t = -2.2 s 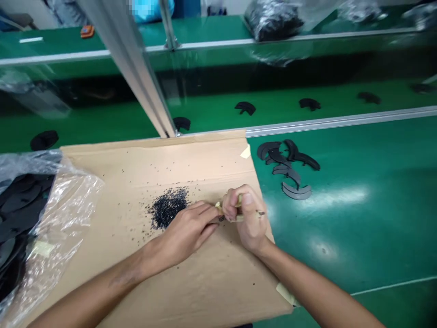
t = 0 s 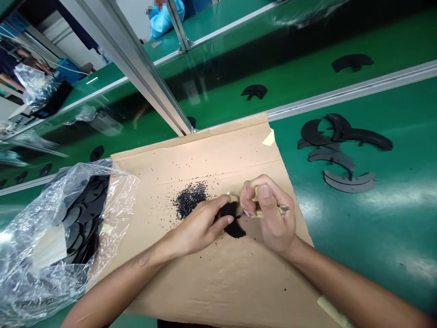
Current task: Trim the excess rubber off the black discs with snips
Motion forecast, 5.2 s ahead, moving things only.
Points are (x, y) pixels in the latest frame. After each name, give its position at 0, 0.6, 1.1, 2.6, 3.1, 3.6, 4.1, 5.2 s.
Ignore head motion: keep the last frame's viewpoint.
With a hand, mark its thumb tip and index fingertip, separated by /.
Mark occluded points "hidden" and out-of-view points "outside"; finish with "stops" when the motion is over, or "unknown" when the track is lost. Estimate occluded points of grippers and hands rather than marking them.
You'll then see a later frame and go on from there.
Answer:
yellow-handled snips: (258, 209) (261, 207) (259, 208) (266, 214) (269, 207) (274, 204) (277, 203) (275, 220)
curved black rubber piece: (232, 220) (234, 215) (233, 215) (236, 217) (230, 216) (231, 215) (221, 207) (223, 200)
left hand: (231, 217)/(234, 213) (238, 210)/(235, 206) (237, 211)/(238, 207) (239, 215)/(233, 204) (240, 210)/(233, 193) (240, 208)/(233, 190) (220, 205)/(229, 199) (223, 202)/(223, 222)
right hand: (261, 183)/(249, 202) (263, 181)/(252, 202) (263, 181)/(251, 202) (256, 210)/(252, 210) (246, 208)/(247, 212) (245, 203)/(250, 208) (239, 206)/(250, 211) (237, 213)/(234, 222)

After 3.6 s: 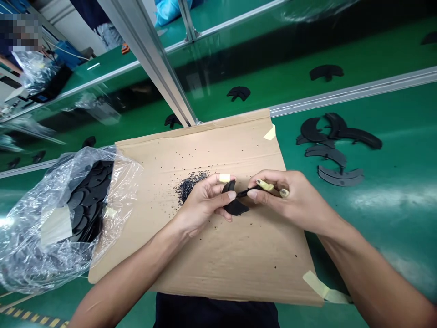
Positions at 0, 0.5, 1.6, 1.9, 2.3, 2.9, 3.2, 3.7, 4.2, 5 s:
yellow-handled snips: (273, 190) (277, 187) (274, 201) (274, 203) (275, 203) (275, 203) (274, 201) (273, 202) (274, 201) (261, 212)
curved black rubber piece: (234, 200) (226, 190) (229, 183) (227, 183) (228, 184) (230, 185) (230, 192) (229, 194) (226, 183) (216, 178)
left hand: (242, 193)/(236, 179) (226, 187)/(233, 184) (228, 185)/(227, 203) (227, 183)/(226, 200) (228, 183)/(227, 200) (239, 205)/(235, 197) (242, 204)/(234, 202) (241, 202)/(234, 204) (229, 186)/(229, 203) (218, 181)/(219, 192)
right hand: (247, 189)/(251, 194) (244, 188)/(252, 195) (241, 195)/(236, 205) (243, 200)/(242, 212) (244, 204)/(243, 212) (242, 208)/(246, 217) (241, 211)/(237, 212) (239, 211)/(236, 214) (239, 209)/(243, 210) (230, 204)/(226, 209)

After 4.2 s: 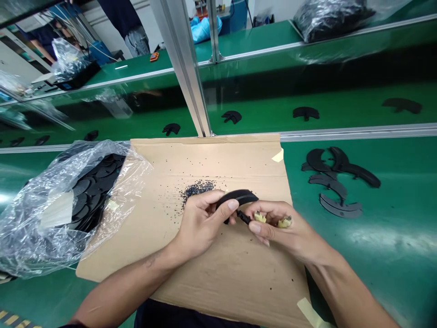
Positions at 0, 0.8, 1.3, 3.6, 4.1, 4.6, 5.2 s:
yellow-handled snips: (280, 222) (265, 230) (268, 204) hidden hidden hidden hidden
curved black rubber piece: (237, 198) (227, 191) (227, 189) hidden hidden hidden hidden
curved black rubber piece: (171, 128) (171, 128) (171, 128) (171, 128) (173, 120) (222, 195) (221, 186)
left hand: (241, 201)/(237, 217) (229, 194)/(227, 205) (235, 189)/(239, 189) (124, 82)/(119, 88) (166, 113)/(164, 109) (176, 215)/(184, 208) (102, 166)/(107, 161)
right hand: (247, 225)/(248, 226) (237, 218)/(231, 222) (258, 195)/(251, 192) unknown

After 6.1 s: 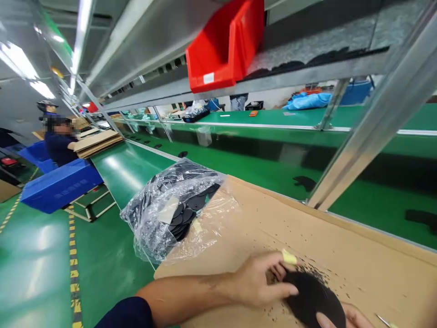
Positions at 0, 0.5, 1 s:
curved black rubber piece: (324, 308) (318, 321) (317, 319)
black rubber disc: (307, 295) (304, 309) (304, 308)
left hand: (299, 288)/(298, 262) (293, 299)/(295, 279) (293, 300)/(295, 279)

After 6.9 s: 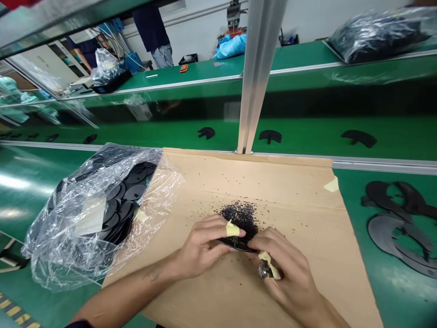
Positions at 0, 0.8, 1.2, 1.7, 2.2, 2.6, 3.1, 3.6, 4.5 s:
yellow-handled snips: (269, 267) (266, 250) (258, 247) (258, 250) (262, 242) (268, 256) (271, 245) (262, 247) (261, 238)
curved black rubber piece: (242, 245) (231, 241) (233, 245) (234, 247) (239, 240) (239, 244) (242, 246) (244, 251) (246, 244)
black rubber disc: (236, 244) (224, 240) (228, 244) (228, 245) (233, 239) (234, 241) (236, 243) (239, 248) (241, 242)
left hand: (240, 247)/(248, 232) (237, 246)/(237, 233) (237, 249)/(241, 235) (240, 253)/(241, 238) (234, 241)/(237, 230) (230, 239)/(236, 230) (224, 233)/(242, 226) (230, 241)/(246, 231) (231, 241)/(247, 232)
right hand: (259, 250)/(249, 250) (256, 243)/(247, 233) (261, 240)/(248, 226) (267, 240)/(252, 236) (264, 237)/(252, 223) (262, 242)/(252, 239) (269, 237)/(258, 229) (268, 235)/(256, 227) (275, 232)/(258, 222)

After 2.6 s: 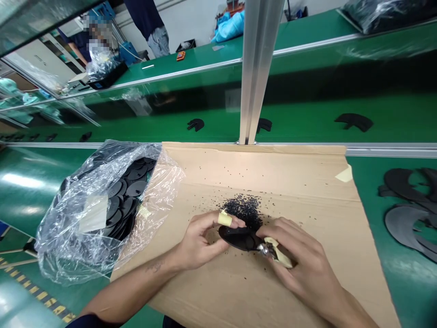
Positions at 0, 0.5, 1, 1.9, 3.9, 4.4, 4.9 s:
yellow-handled snips: (274, 252) (277, 240) (268, 243) (267, 233) hidden hidden hidden
curved black rubber piece: (243, 241) (246, 243) (248, 248) (250, 240) (192, 125) (152, 127) (152, 127)
black rubber disc: (237, 238) (240, 239) (243, 245) (244, 238) (191, 126) (149, 128) (149, 128)
curved black rubber piece: (195, 124) (195, 124) (195, 124) (195, 124) hidden (248, 275) hidden
left hand: (233, 234)/(239, 226) (227, 229)/(246, 221) (233, 236)/(250, 227) (234, 236)/(251, 227) (191, 124)/(189, 121) (234, 243)/(230, 236) (153, 172)/(152, 164)
right hand: (268, 238)/(257, 235) (275, 232)/(263, 224) (274, 230)/(261, 221) (282, 227)/(263, 216) unknown

